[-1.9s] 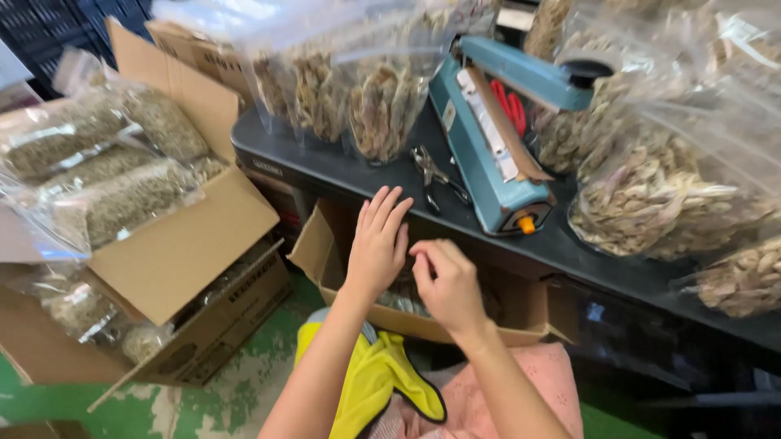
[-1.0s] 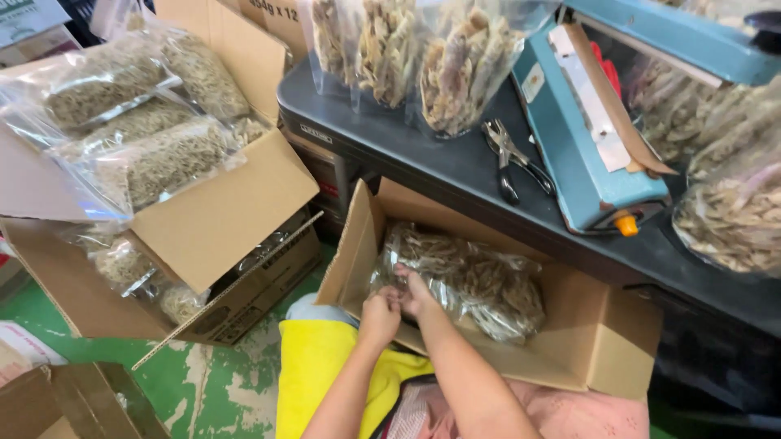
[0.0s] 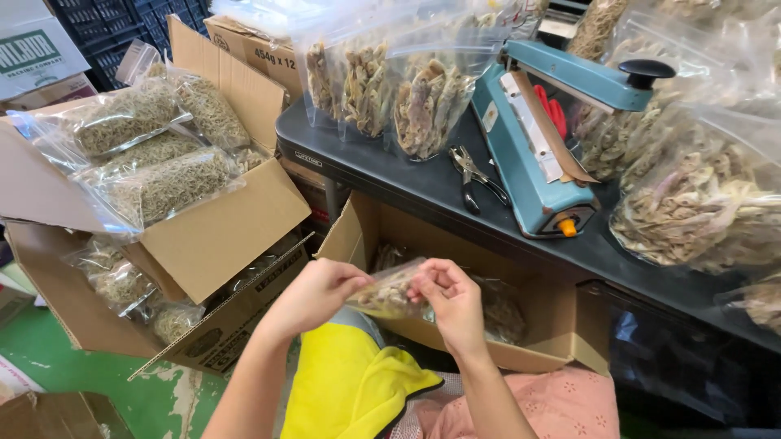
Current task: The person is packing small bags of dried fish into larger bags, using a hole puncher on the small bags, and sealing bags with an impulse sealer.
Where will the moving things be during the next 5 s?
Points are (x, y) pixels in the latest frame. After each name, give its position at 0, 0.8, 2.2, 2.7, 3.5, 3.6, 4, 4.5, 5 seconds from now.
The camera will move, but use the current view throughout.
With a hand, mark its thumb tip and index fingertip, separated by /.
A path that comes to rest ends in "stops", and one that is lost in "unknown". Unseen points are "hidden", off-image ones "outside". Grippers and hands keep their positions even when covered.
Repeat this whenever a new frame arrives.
small clear bag of dried fish: (390, 293) (359, 335) (371, 320) (372, 316) (350, 329) hidden hidden hidden hidden
yellow and grey cloth: (348, 384) (348, 384) (363, 400) (391, 390) (361, 376) (373, 369) (368, 375) stops
left hand: (365, 282)/(377, 288) (365, 304)/(364, 303) (359, 291)/(357, 306) (356, 286)/(357, 301) (356, 284)/(363, 292) (362, 318)/(371, 301) (360, 318)/(366, 308) stops
right hand: (417, 276)/(420, 263) (364, 318)/(382, 309) (438, 391)/(435, 389) (479, 345)/(487, 327) (386, 318)/(354, 275) (397, 310)/(362, 258) (383, 314)/(361, 264) (383, 313)/(362, 275) (392, 315)/(361, 270)

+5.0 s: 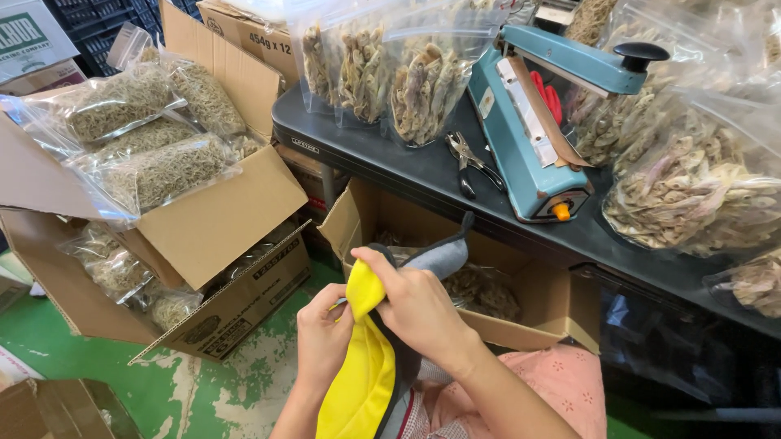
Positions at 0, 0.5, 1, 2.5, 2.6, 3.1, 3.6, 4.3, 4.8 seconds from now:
small clear bag of dried fish: hidden (360, 304) (352, 301) hidden hidden (374, 309) (371, 308) (384, 310) (375, 303)
yellow and grey cloth: (365, 354) (372, 359) (371, 373) (385, 356) (385, 357) (390, 355) (388, 360) (391, 369) (385, 380)
left hand: (358, 300)/(364, 294) (367, 297)/(372, 295) (339, 265)/(340, 265) (382, 308)/(386, 290) (381, 308)/(387, 294) (362, 290)/(365, 292) (359, 284)/(359, 287) (344, 283)/(347, 284) (390, 337)/(384, 276)
right hand: (389, 296)/(357, 252) (413, 304)/(355, 251) (423, 332)/(364, 310) (410, 301)/(370, 269) (411, 301)/(363, 273) (423, 293)/(380, 270) (431, 300)/(375, 267) (479, 306)/(434, 272) (397, 319)/(396, 286)

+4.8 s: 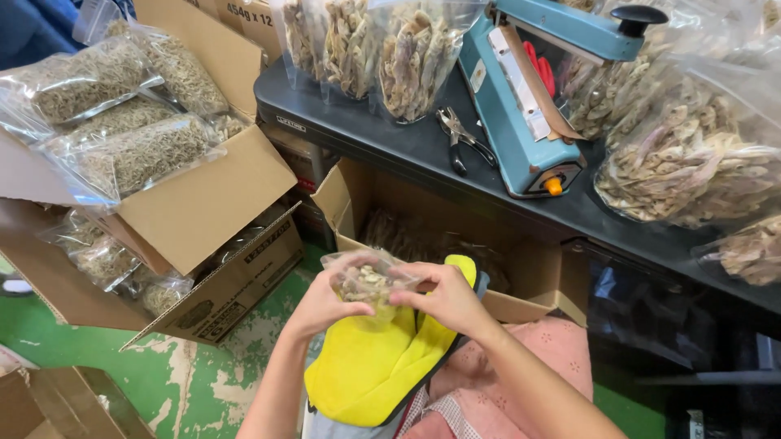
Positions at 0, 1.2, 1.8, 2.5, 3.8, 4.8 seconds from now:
small clear bag of dried fish: (366, 284) (387, 300) (372, 305) (378, 297) (367, 312) (370, 319)
left hand: (382, 317)/(375, 257) (390, 337)/(395, 314) (385, 343)/(373, 324) (391, 344)/(399, 306) (380, 350)/(389, 302) (377, 353)/(386, 302)
right hand: (389, 300)/(387, 267) (368, 287)/(352, 264) (336, 277)/(352, 293) (358, 275)/(361, 290) (411, 310)/(404, 307) (379, 290)/(381, 283)

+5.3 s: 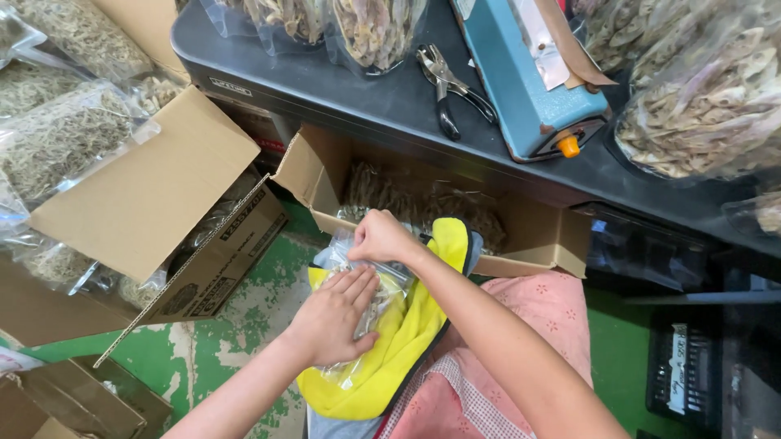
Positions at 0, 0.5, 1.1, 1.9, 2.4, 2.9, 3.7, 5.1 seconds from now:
small clear bag of dried fish: (362, 302) (364, 304) (362, 273) (451, 31) outside stops
blue impulse sealer: (535, 76) (535, 76) (535, 76) (573, 4) (551, 7) (553, 3) (531, 8) outside
left hand: (381, 335)/(379, 277) (382, 337)/(381, 279) (300, 262)/(331, 259) (367, 3)/(408, 4) outside outside outside outside
right hand: (356, 254)/(365, 259) (336, 246)/(338, 249) (408, 238)/(403, 250) outside outside outside outside/(613, 27) outside/(610, 30)

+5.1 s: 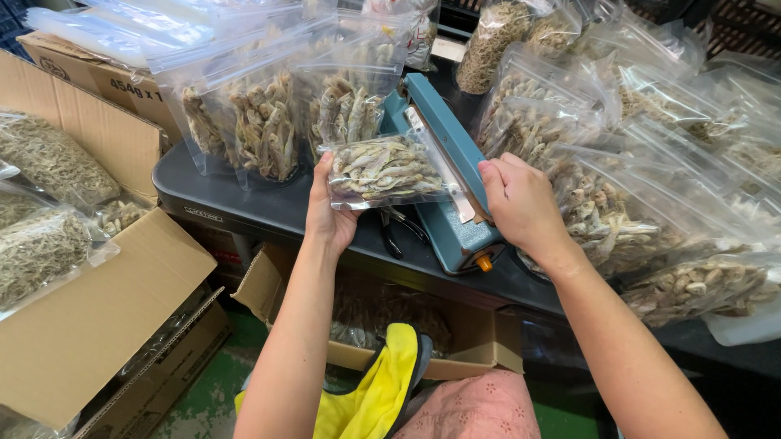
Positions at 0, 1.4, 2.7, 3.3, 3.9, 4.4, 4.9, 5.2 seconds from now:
small clear bag of dried fish: (386, 169) (398, 142) (379, 154) (263, 234) (433, 279) (466, 289) (443, 287) (386, 260)
metal hole puncher with black handles: (395, 227) hidden hidden (381, 220) (416, 360) (420, 366) (414, 361) (400, 348)
blue impulse sealer: (442, 183) (446, 186) (458, 190) (452, 198) stops
left hand: (330, 150)/(354, 156) (327, 188)/(373, 168) (426, 190)/(345, 169) (266, 295)/(211, 239) (385, 346)/(347, 275) (405, 355)/(371, 286) (397, 349)/(361, 280) (363, 303)/(328, 253)
right hand: (483, 165)/(494, 195) (493, 168)/(494, 202) (511, 146)/(500, 153) (387, 255)/(397, 224) (408, 420)/(402, 392) (400, 393)/(403, 392) (385, 400)/(407, 401) (393, 393)/(392, 386)

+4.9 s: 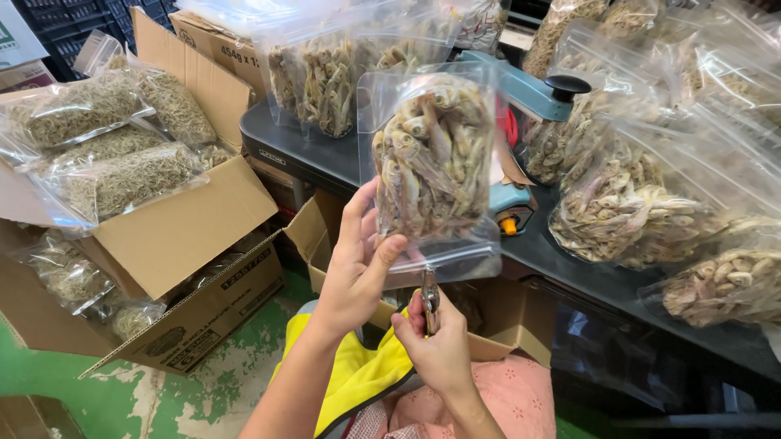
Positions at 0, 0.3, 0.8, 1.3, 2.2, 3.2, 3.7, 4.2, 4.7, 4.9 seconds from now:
small clear bag of dried fish: (432, 165) (403, 171) (411, 174) (412, 178) (332, 95) (332, 114) stops
metal hole puncher with black handles: (430, 300) (420, 289) (418, 250) (419, 252) (425, 245) (421, 177) stops
left hand: (399, 238)/(381, 184) (384, 216)/(364, 179) (406, 244)/(423, 273) (394, 239)/(431, 247) (361, 113)/(368, 133) (383, 264)/(387, 238) (363, 368)/(367, 359) (371, 382)/(362, 363) (391, 367)/(370, 349) (356, 284)/(355, 309)
right hand: (394, 314)/(413, 318) (403, 312)/(403, 306) (411, 270)/(410, 271) (414, 271)/(414, 260) (435, 266)/(431, 236) (395, 279)/(388, 276) (370, 359)/(379, 355) (409, 302)/(405, 319) (428, 299)/(418, 299) (411, 323)/(393, 312)

